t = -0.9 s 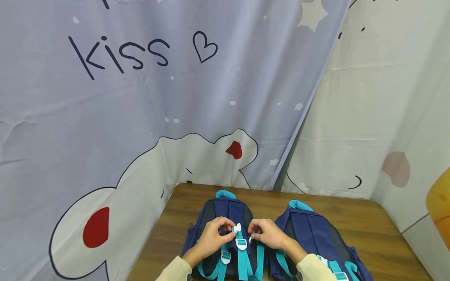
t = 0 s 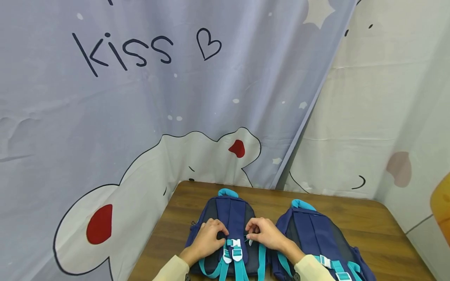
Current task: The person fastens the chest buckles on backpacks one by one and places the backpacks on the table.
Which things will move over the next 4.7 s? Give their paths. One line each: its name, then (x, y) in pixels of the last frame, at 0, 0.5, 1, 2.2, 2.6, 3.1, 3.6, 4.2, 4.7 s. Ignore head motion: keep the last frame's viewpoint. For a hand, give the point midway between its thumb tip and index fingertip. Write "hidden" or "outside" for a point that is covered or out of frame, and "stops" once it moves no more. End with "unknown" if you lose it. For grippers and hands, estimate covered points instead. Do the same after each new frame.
white socket buckle half on teal strap: (236, 243) (237, 243) (240, 241) (253, 231) (257, 229) (260, 227) (260, 224) (251, 224) (243, 230)
white pronged buckle half on teal strap: (250, 241) hidden hidden hidden hidden (251, 249) (247, 254) (228, 238) (228, 231)
left hand: (224, 235) (226, 238) (231, 241) (235, 243) (245, 239) (248, 245) (242, 248) (229, 235) (225, 229)
right hand: (244, 231) (234, 239) (237, 241) (250, 231) (253, 228) (256, 226) (255, 223) (247, 223) (238, 229)

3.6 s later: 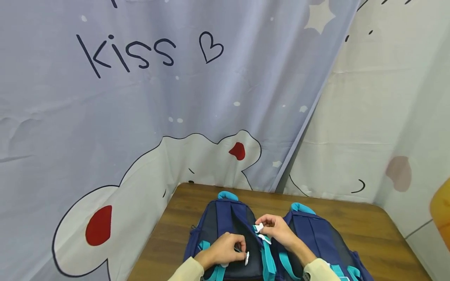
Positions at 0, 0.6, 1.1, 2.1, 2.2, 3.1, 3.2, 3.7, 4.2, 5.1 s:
white socket buckle half on teal strap: (259, 227) (251, 227) (243, 233) (240, 234) (240, 237) (240, 238) (240, 238) (239, 237) stops
white pronged buckle half on teal strap: (247, 258) (228, 241) (227, 234) (228, 234) (228, 234) (228, 237) stops
left hand: (242, 251) (229, 238) (225, 232) (223, 233) (223, 233) (224, 235) (224, 235) (224, 235) (223, 237) (224, 239)
right hand: (255, 226) (246, 226) (238, 232) (237, 233) (236, 236) (237, 237) (238, 237) (241, 236) (240, 237) (237, 238)

